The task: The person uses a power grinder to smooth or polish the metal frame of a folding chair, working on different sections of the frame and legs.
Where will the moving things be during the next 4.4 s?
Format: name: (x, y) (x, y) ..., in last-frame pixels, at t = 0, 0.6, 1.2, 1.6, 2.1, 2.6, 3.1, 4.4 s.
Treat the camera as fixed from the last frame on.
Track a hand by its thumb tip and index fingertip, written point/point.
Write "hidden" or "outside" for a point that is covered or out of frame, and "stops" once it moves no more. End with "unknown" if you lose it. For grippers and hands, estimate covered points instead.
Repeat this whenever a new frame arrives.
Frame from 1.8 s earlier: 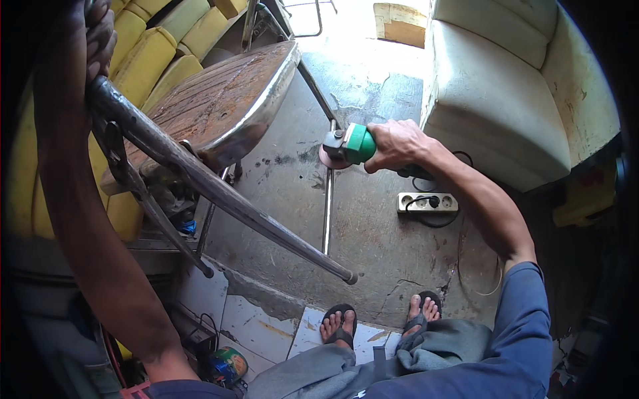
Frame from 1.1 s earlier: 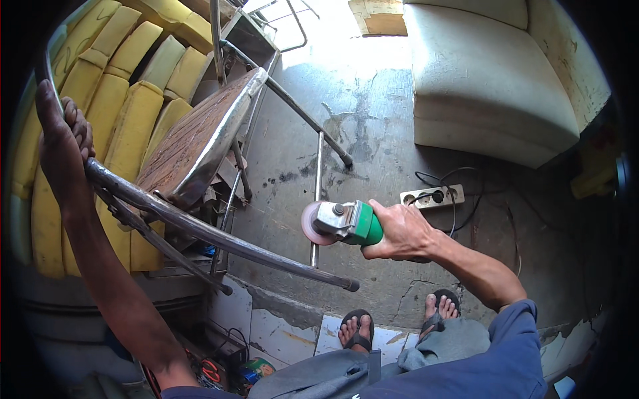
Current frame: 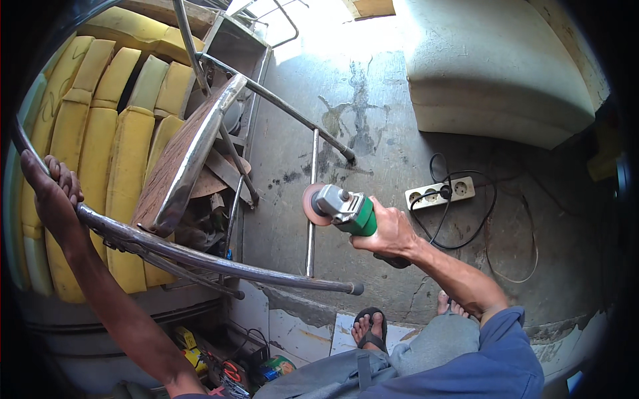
green angle grinder: (361, 218) (351, 166) (357, 165) (351, 174) (351, 148) (360, 218) (361, 163) (356, 169)
rusty metal folding chair: (188, 160) (187, 159) (188, 158) (186, 160) (185, 169) (191, 177) (194, 197) (194, 196)
left hand: (28, 151)/(54, 172) (26, 153)/(53, 174) (28, 154)/(51, 173) (28, 154)/(53, 173) (29, 165)/(51, 189) (32, 205)/(51, 220) (37, 276)/(69, 277) (38, 293)/(73, 291)
right hand: (356, 239)/(366, 207) (344, 181)/(359, 162) (353, 184)/(367, 163) (357, 195)/(368, 169) (357, 168)/(369, 144) (360, 239)/(363, 212) (354, 175)/(365, 174) (344, 176)/(353, 177)

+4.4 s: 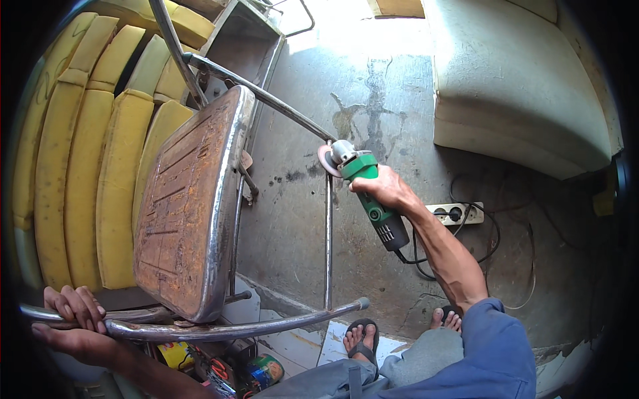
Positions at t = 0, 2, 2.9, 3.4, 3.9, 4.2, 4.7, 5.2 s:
green angle grinder: (367, 181) (364, 235) (372, 241) (354, 191) (327, 156) (320, 165) (326, 171) (350, 141)
rusty metal folding chair: (192, 204) (192, 191) (188, 204) (171, 222) (146, 242) (144, 256) stops
right hand: (354, 187)/(363, 187) (361, 224)/(352, 232) (358, 254)/(365, 233) (348, 217)/(362, 193) (323, 189)/(341, 170) (318, 192)/(333, 172) (318, 204)/(340, 184) (334, 171)/(353, 159)

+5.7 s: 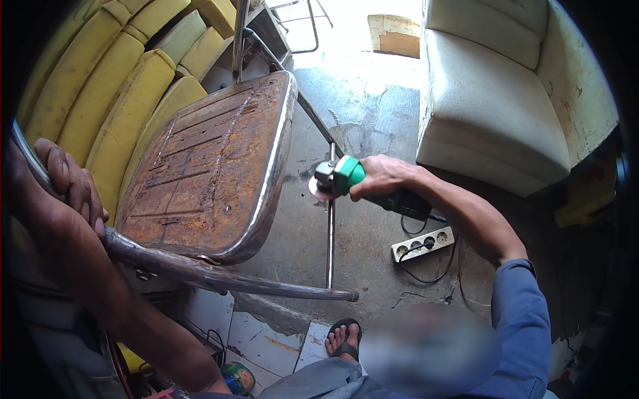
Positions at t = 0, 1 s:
green angle grinder: (355, 180) (353, 211)
rusty metal folding chair: (208, 170) (189, 237)
right hand: (351, 199)/(361, 186) (354, 230)/(361, 210)

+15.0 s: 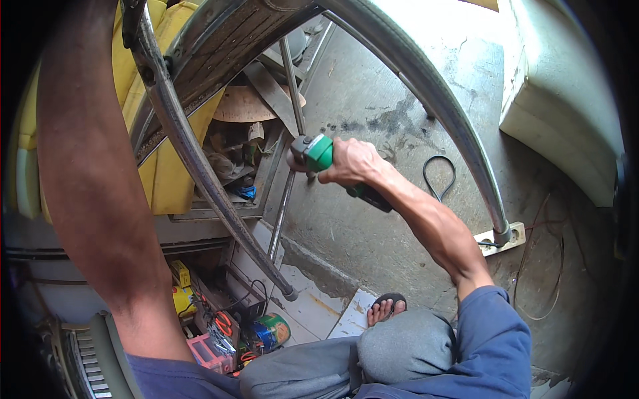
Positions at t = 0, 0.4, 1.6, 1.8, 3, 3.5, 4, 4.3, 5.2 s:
green angle grinder: (326, 158) (315, 155) (321, 214) (325, 196) (314, 179) (290, 188) (322, 188) (401, 261) (480, 319)
rusty metal folding chair: hidden (227, 54) (224, 53) (221, 52) (219, 55) (228, 55) (251, 57) (230, 70) (235, 147)
right hand: (326, 182)/(339, 163) (319, 178)/(327, 156) (311, 220)/(324, 201) (315, 198)/(326, 187) (320, 197)/(329, 180) (303, 205)/(314, 183) (333, 215)/(343, 194) (400, 286)/(409, 260) (471, 345)/(479, 313)

